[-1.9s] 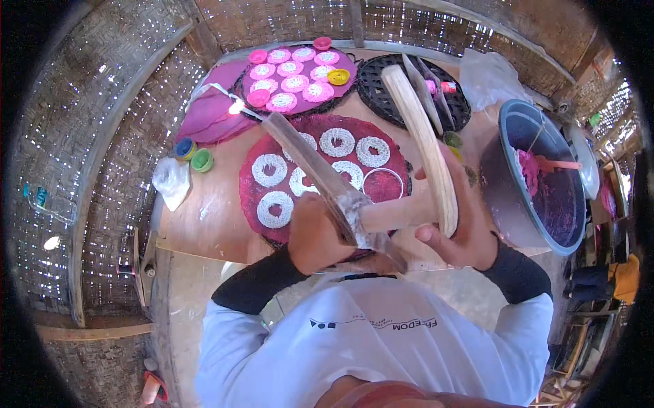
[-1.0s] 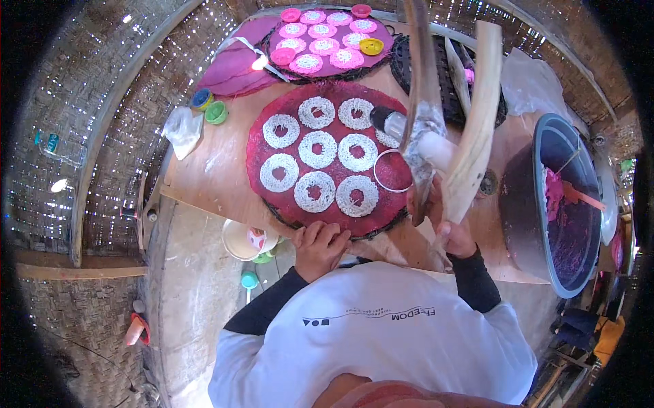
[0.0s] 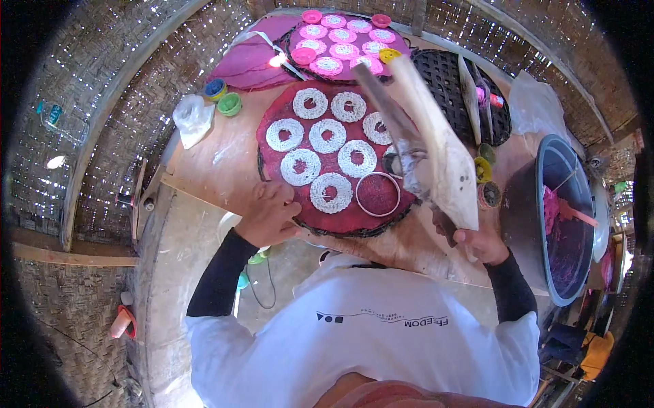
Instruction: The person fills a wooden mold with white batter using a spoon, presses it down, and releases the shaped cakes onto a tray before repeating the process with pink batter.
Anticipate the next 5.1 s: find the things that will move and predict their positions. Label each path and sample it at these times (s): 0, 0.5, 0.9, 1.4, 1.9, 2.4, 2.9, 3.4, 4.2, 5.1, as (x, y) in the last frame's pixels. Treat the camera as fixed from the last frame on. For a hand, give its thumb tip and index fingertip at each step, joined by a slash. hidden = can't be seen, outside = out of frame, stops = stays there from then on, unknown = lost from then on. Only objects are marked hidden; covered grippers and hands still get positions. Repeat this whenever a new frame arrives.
pale wooden dough press with white batter: (434, 160) (443, 155) (403, 154) (346, 202) (339, 206) (335, 192) (366, 200) (446, 159) (457, 187) (457, 187)
weathered wooden dough press with pink batter: (476, 97) (476, 97) (476, 97) (476, 97) (476, 97) (476, 97) (476, 97) (476, 97) (475, 90) (301, 159)
round woven tray with dark red mesh: (337, 156) (330, 176) (333, 171) stops
left hand: (294, 231)/(292, 218) (262, 240)/(264, 230) (249, 171)/(230, 138) (194, 148)/(236, 104) (223, 156)/(245, 145) (227, 154)/(243, 147) (238, 137)/(282, 114) (271, 163)/(272, 160) (282, 181)/(278, 168) (190, 138)/(216, 124)
right hand: (455, 239)/(439, 209) (461, 225)/(444, 195) (431, 222)/(416, 193) (414, 208)/(396, 228) (392, 213)/(393, 232) (378, 209)/(397, 216) (417, 229)/(420, 233) (444, 203)/(470, 185) (464, 116)/(492, 114) (353, 152)/(349, 182)

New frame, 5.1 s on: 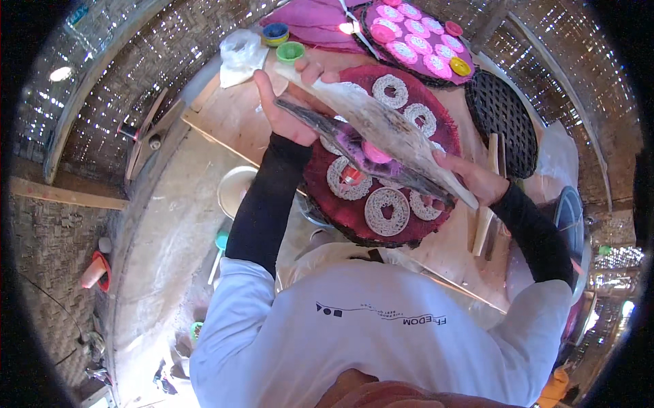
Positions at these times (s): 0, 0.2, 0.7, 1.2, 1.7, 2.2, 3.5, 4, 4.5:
weathered wooden dough press with pink batter: (380, 138) (371, 145) (364, 142) (418, 136) (417, 137) (406, 102) (351, 107) (350, 92) (372, 145)
left hand: (249, 74)/(296, 68) (256, 91)/(281, 101) (259, 93)/(273, 108) (324, 60)/(346, 80) (343, 70)/(351, 88) (321, 36)/(336, 52) (262, 67)/(273, 80) (245, 32)/(280, 35) (286, 81)/(301, 91)
right hand: (436, 149)/(414, 175) (421, 154)/(410, 181) (413, 152)/(418, 186) (464, 151)/(440, 165) (454, 157)/(452, 182) (442, 117)/(441, 146) (395, 117)/(413, 146) (401, 117)/(411, 143) (422, 159)/(420, 195)

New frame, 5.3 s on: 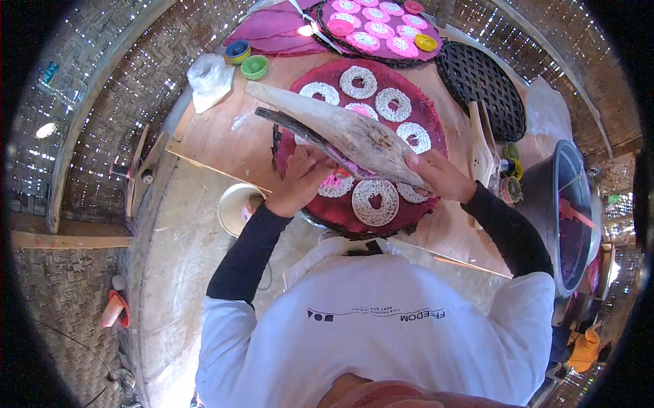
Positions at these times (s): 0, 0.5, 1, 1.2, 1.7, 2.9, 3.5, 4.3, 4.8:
weathered wooden dough press with pink batter: (356, 141) (377, 119) (337, 141) (343, 149) (346, 148) (268, 116) (261, 111) (358, 152) (499, 190)
thin white ring mold: (375, 202) (375, 202) (375, 202) (375, 202) (375, 202) (373, 201) (443, 181) (504, 230) (504, 230)
left hand: (329, 169)/(335, 160) (324, 185)/(329, 174) (335, 182)/(328, 138) (308, 185)/(309, 153) (286, 185)/(279, 173) (292, 127)/(281, 113) (284, 133)/(279, 117) (378, 174)/(380, 151) (458, 187)/(477, 165)
right hand: (406, 158)/(408, 183) (421, 147)/(418, 174) (393, 157)/(399, 190) (390, 162)/(405, 193) (395, 162)/(408, 190) (365, 231)/(390, 178) (433, 201)/(476, 172) (483, 196)/(483, 190) (566, 130)/(570, 108)

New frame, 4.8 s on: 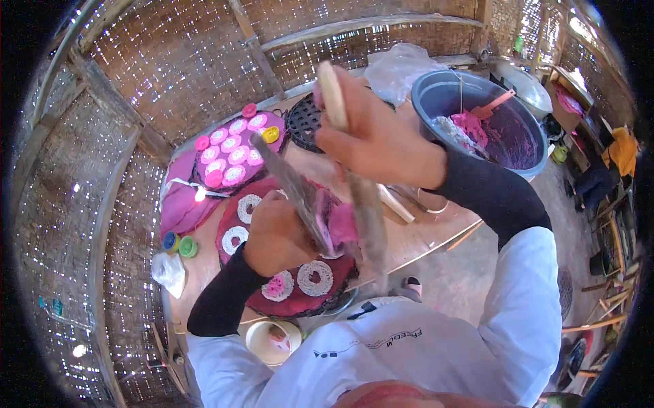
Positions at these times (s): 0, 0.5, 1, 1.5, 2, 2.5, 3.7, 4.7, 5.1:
weathered wooden dough press with pink batter: (337, 216) (404, 79) (420, 70) (400, 102) (403, 108) (393, 110) (380, 106) (384, 103) (386, 104)
flat wooden batter spatula: hidden (487, 166) (487, 166) (487, 166) (487, 166) (483, 172) (509, 95) (496, 101) (503, 98)
knife with brown wooden handle: hidden (480, 150) (480, 150) (491, 153) (465, 98) (466, 84) stops
left hand: (326, 235)/(325, 209) (431, 78)/(412, 47) (424, 80)/(420, 69) (407, 107)/(395, 92) (399, 99)/(389, 86) (395, 106)/(385, 92) (382, 111)/(375, 102) (388, 106)/(378, 93) (395, 107)/(386, 96)
right hand: (322, 130)/(319, 103) (488, 18)/(481, 22) (469, 122)/(467, 120) (478, 164)/(477, 159) (460, 99)/(461, 98) (475, 158)/(474, 158) (491, 109)/(491, 107) (477, 115)/(478, 114) (492, 115)/(489, 110)

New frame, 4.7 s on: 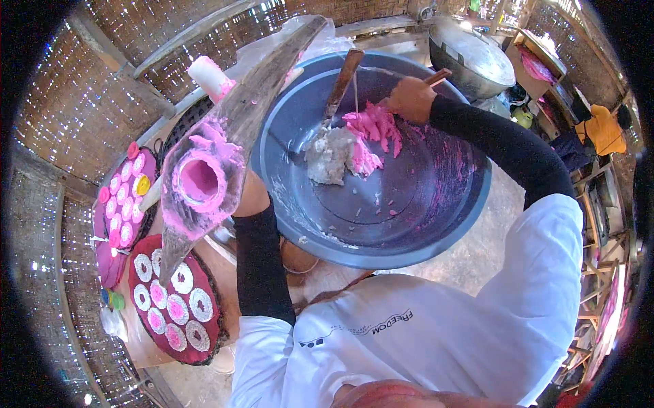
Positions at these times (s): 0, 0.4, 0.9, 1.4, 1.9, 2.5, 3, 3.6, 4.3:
weathered wooden dough press with pink batter: (215, 151) (214, 154) (209, 154) (207, 152) (205, 156) (201, 150) (195, 149) (161, 185) (155, 218)
flat wooden batter spatula: (419, 90) (429, 87) (437, 107) (443, 123) (442, 129) (429, 119) (438, 120) (448, 107) (227, 260)
left hand: (224, 150)/(200, 142) (230, 151)/(209, 144) (218, 153)/(203, 154) (212, 153)/(197, 150) (209, 151)/(191, 141) (211, 153)/(191, 145) (200, 154)/(191, 150) (176, 144)/(151, 130) (172, 203)/(138, 181)
right hand: (395, 108)/(399, 104) (414, 109)/(412, 101) (417, 118)/(418, 116) (425, 135)/(430, 132) (425, 133)/(430, 134) (411, 128)/(416, 127) (413, 126)/(416, 125) (458, 110)/(449, 103) (294, 204)/(264, 189)

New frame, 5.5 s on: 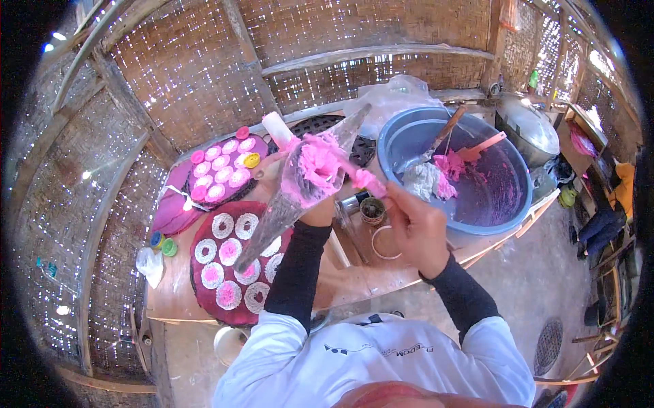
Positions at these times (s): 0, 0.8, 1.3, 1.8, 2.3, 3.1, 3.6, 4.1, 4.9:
weathered wooden dough press with pink batter: (307, 171) (285, 165) (293, 195) (306, 187) (346, 191) (351, 232) (320, 218) (319, 258) (232, 278)
flat wooden batter spatula: (370, 184) (446, 134) (422, 136) (427, 142) (432, 149) (451, 132) (490, 169) stops
left hand: (333, 163)/(312, 146) (224, 170)/(220, 162) (272, 177)/(283, 166) (298, 166)/(307, 164) (285, 163)/(288, 146) (302, 186)/(314, 173) (260, 193)/(260, 176) (233, 230)/(236, 205) (247, 296)/(232, 275)
right hand: (391, 208)/(389, 189) (470, 164)/(459, 151) (452, 138)/(439, 127) (442, 150)/(428, 139) (461, 147)/(439, 138) (480, 138)/(466, 132) (479, 170)/(483, 171) (369, 213)/(306, 246) (239, 287)/(233, 223)

